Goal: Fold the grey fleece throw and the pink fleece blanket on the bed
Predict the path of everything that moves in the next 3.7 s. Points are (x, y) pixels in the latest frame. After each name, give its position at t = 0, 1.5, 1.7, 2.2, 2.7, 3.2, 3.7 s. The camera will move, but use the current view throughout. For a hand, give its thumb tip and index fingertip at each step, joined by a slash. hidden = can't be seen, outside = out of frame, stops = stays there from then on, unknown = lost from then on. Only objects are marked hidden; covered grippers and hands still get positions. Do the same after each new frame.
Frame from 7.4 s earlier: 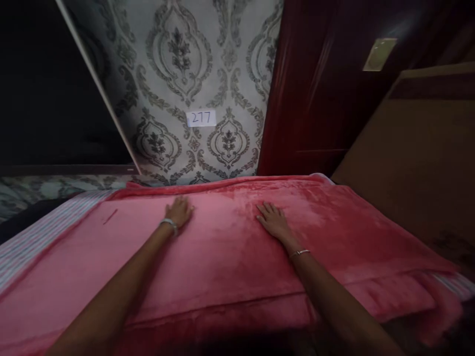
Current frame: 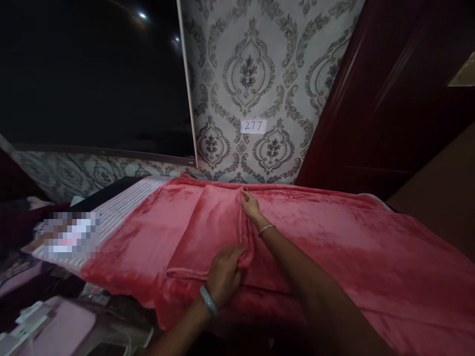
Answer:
pink fleece blanket: (286, 242) (303, 245) (299, 245) (290, 246) (273, 244) (252, 240) (234, 242)
left hand: (238, 267)/(251, 250) (285, 296)/(289, 276) (293, 323)/(301, 301) (194, 254)/(191, 246) (198, 267)/(193, 247) (186, 247)/(199, 240) (115, 256)/(118, 250)

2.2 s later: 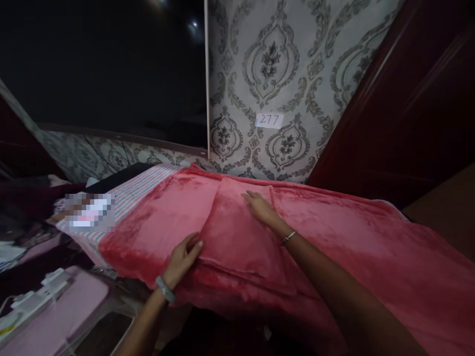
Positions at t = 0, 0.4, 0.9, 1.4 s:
pink fleece blanket: (297, 242) (280, 239) (262, 232) (241, 234)
left hand: (202, 240)/(199, 233) (205, 253)/(200, 235) (198, 232)/(210, 227) (128, 235)/(131, 230)
right hand: (249, 204)/(241, 197) (223, 198)/(212, 198) (236, 161)/(231, 161) (184, 197)/(180, 189)

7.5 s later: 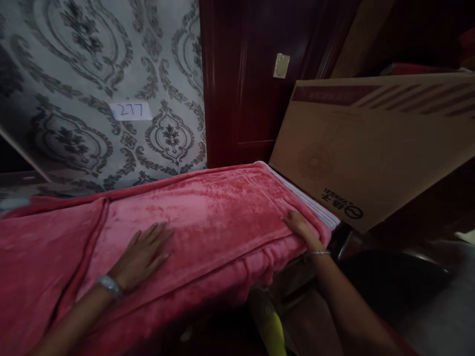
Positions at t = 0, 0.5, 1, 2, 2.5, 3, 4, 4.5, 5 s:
pink fleece blanket: (141, 242) (150, 240) (156, 241) (158, 243) (161, 242) (161, 243) (159, 255) (158, 249) (141, 243)
left hand: (163, 254)/(169, 236) (163, 252)/(168, 235) (149, 201)/(148, 197) (149, 200)/(148, 203) (151, 197)/(150, 202) (178, 191)/(173, 196) (161, 192)/(158, 198) unknown
right hand: (278, 217)/(280, 214) (263, 195)/(264, 196) (249, 177)/(248, 184) (248, 178)/(246, 181) (248, 177)/(248, 180) (248, 177)/(250, 177) unknown

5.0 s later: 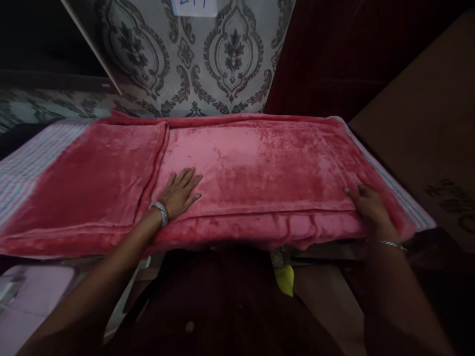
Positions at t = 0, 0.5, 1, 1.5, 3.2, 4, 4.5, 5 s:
pink fleece blanket: (189, 170) (188, 169) (187, 169) (173, 171) (156, 176) (151, 176) (152, 173) (152, 172)
left hand: (198, 193)/(200, 177) (196, 190)/(199, 176) (193, 190)/(197, 177) (174, 161)/(182, 156) (203, 108)/(202, 111) (193, 118)/(193, 121) (190, 151)/(185, 142) (193, 185)/(184, 161)
right hand: (345, 188)/(351, 184) (349, 190)/(343, 189) (346, 187)/(348, 184) (320, 154)/(321, 137) (200, 205)/(190, 200) (187, 209)/(174, 204) (269, 203)/(264, 189) (257, 202)/(269, 177)

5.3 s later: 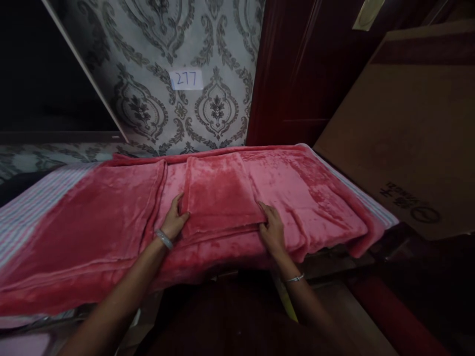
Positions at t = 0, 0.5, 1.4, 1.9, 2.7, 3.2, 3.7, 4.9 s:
pink fleece blanket: (160, 206) (154, 209) (157, 214) (157, 216) (165, 220) stops
right hand: (264, 225)/(258, 203) (261, 227)/(251, 213) (227, 194)/(225, 181) (218, 165)/(221, 156) (213, 169)/(216, 161) (209, 175)/(211, 168) (188, 167)/(189, 165) (180, 186)/(175, 179)

